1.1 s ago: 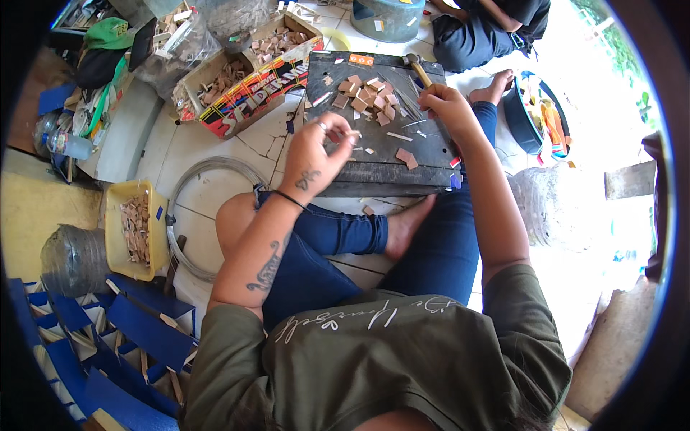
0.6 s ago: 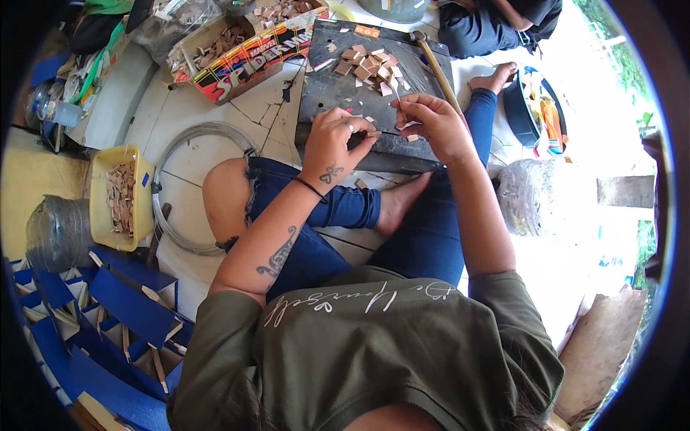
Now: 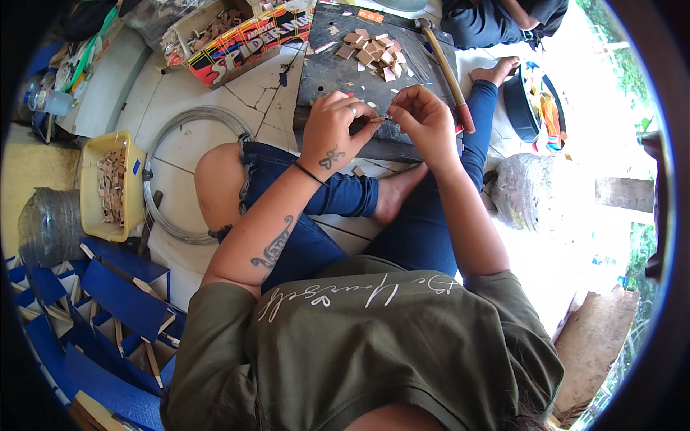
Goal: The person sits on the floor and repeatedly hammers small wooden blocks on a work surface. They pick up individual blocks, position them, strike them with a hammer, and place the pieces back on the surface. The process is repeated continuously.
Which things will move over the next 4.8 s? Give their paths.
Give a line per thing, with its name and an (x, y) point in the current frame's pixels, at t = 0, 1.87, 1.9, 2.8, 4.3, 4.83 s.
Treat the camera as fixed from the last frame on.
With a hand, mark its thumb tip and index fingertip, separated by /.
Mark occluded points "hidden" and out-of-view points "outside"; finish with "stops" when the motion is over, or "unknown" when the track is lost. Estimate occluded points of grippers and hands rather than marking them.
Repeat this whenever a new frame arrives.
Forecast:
small wooden block: (375, 120) (371, 171) (371, 172) hidden (376, 120) (377, 120)
short metal wire pin: (386, 117) (400, 104) (399, 104) hidden (385, 119) (383, 118)
left hand: (377, 125)/(371, 120) (382, 126)/(378, 116) (383, 129)/(378, 118) (349, 163)/(347, 163) (376, 126)/(372, 118) (377, 126)/(370, 119)
right hand: (392, 109)/(393, 106) (399, 106)/(402, 101) (406, 102)/(409, 98) (442, 128)/(446, 124) (391, 115)/(392, 107) (389, 116)/(389, 108)

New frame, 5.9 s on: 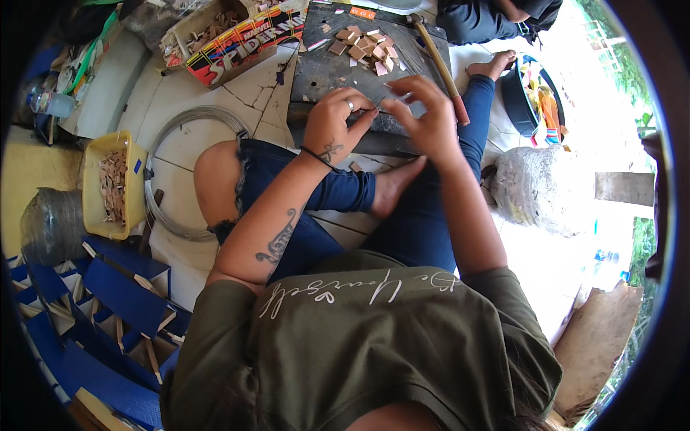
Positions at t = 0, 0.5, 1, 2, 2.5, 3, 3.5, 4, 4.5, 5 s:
hammer with wooden handle: (441, 65) (443, 55) (435, 132) (430, 144) (431, 141) (430, 144) (449, 59) (440, 58) stops
short metal wire pin: hidden hidden hidden hidden hidden hidden hidden hidden (414, 58) (404, 68)
left hand: (374, 114)/(371, 111) (371, 113)/(369, 112) (370, 111)/(367, 111) (370, 110)/(366, 111) (369, 110)/(366, 111) (369, 110)/(365, 112) (238, 102)/(234, 101) (112, 155)/(101, 156) (330, 56)/(324, 38) (351, 80)/(350, 72)
right hand: (391, 102)/(397, 82) (453, 92)/(457, 73) (463, 201)/(463, 164) (464, 201)/(464, 165) (463, 197)/(463, 162) (461, 197)/(460, 164) (453, 98)/(458, 79) (411, 61)/(419, 56) (415, 51)/(414, 50) (405, 77)/(407, 67)

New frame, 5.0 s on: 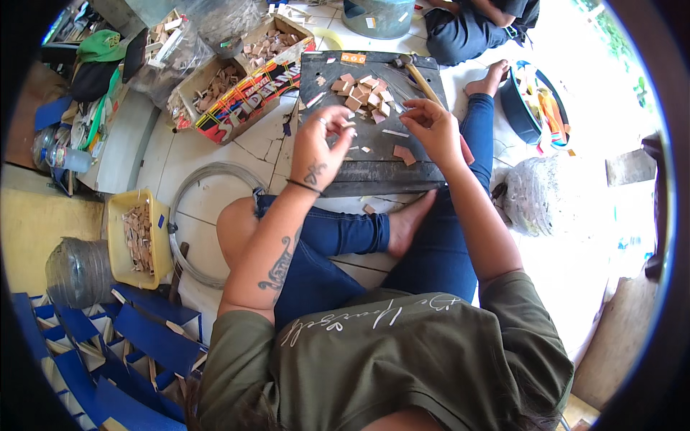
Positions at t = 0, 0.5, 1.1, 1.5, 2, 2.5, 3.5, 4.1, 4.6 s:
hammer with wooden handle: (429, 92) (429, 92) (429, 92) (429, 92) (429, 92) (449, 102) (443, 197) (430, 204) (443, 193)
small wooden block: (349, 125) (374, 159) (376, 158) (375, 157) (378, 154) (383, 159) stops
short metal wire pin: (401, 108) (385, 153) (383, 158) (382, 160) hidden hidden hidden hidden hidden
left hand: (351, 130)/(349, 124) (375, 165)/(369, 159) (376, 165)/(369, 158) (376, 164)/(368, 158) (377, 155)/(372, 157) (383, 161)/(378, 165) stops
right hand: (403, 117)/(403, 106) (388, 145)/(390, 141) (382, 149)/(384, 142) (381, 150)/(384, 143) (410, 125)/(416, 110) (463, 136)/(458, 119) (475, 234)/(470, 198) (468, 235)/(461, 199) (475, 232)/(471, 195)

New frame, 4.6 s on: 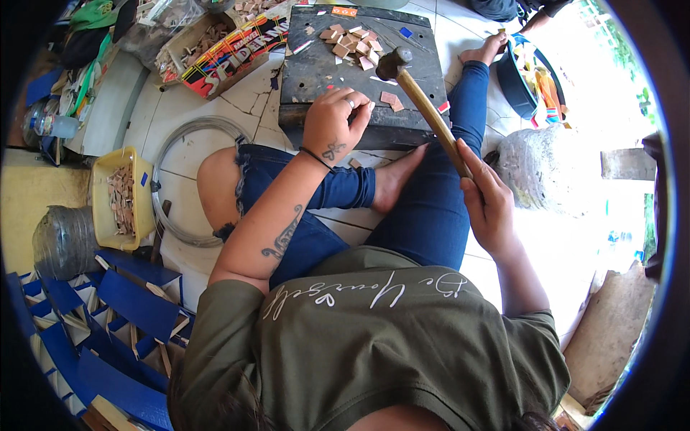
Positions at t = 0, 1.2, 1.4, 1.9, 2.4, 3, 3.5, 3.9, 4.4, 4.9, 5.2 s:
hammer with wooden handle: (429, 113) (428, 112) (430, 107) (440, 54) (421, 53) stops
small wooden block: hidden hidden hidden hidden hidden hidden (355, 98) (356, 104) (361, 109) stops
short metal wire pin: hidden hidden hidden hidden hidden (403, 53) (378, 84) (365, 98) (378, 106) (372, 106) (370, 105)
left hand: (369, 106)/(365, 106) (367, 106)/(364, 107) (368, 106)/(364, 109) (324, 106)/(322, 104) (111, 192)/(105, 193) (340, 62)/(329, 52) (357, 101)/(351, 98) (357, 107)/(353, 101) (359, 114)/(359, 106) stops
right hand: (466, 182)/(462, 140) (459, 184)/(453, 143) (460, 180)/(454, 140) (457, 96)/(457, 73) (415, 62)/(419, 50) (402, 46)/(404, 47) (383, 78)/(382, 77) (369, 90)/(374, 88) (381, 90)/(387, 88) (372, 99)/(379, 96) (371, 99)/(377, 96)

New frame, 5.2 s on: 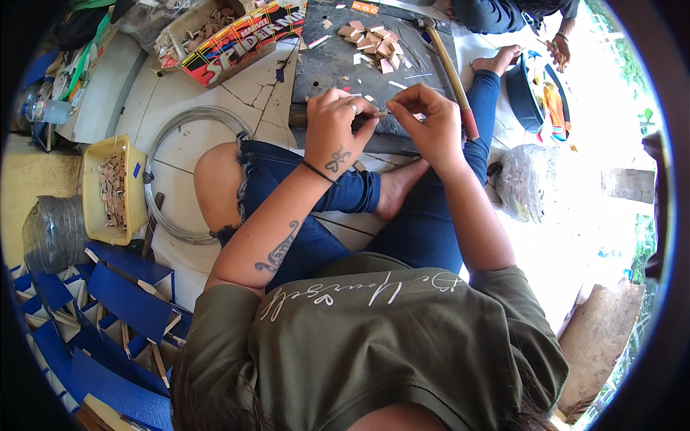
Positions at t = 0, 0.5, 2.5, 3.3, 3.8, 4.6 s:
hammer with wooden handle: (450, 70) (450, 70) (447, 64) (443, 138) (440, 142) (452, 130)
right hand: (388, 106)/(395, 103) (394, 102)/(399, 98) (451, 94)/(458, 73) (471, 202)/(473, 165) (469, 201)/(472, 165) (472, 196)/(475, 158)

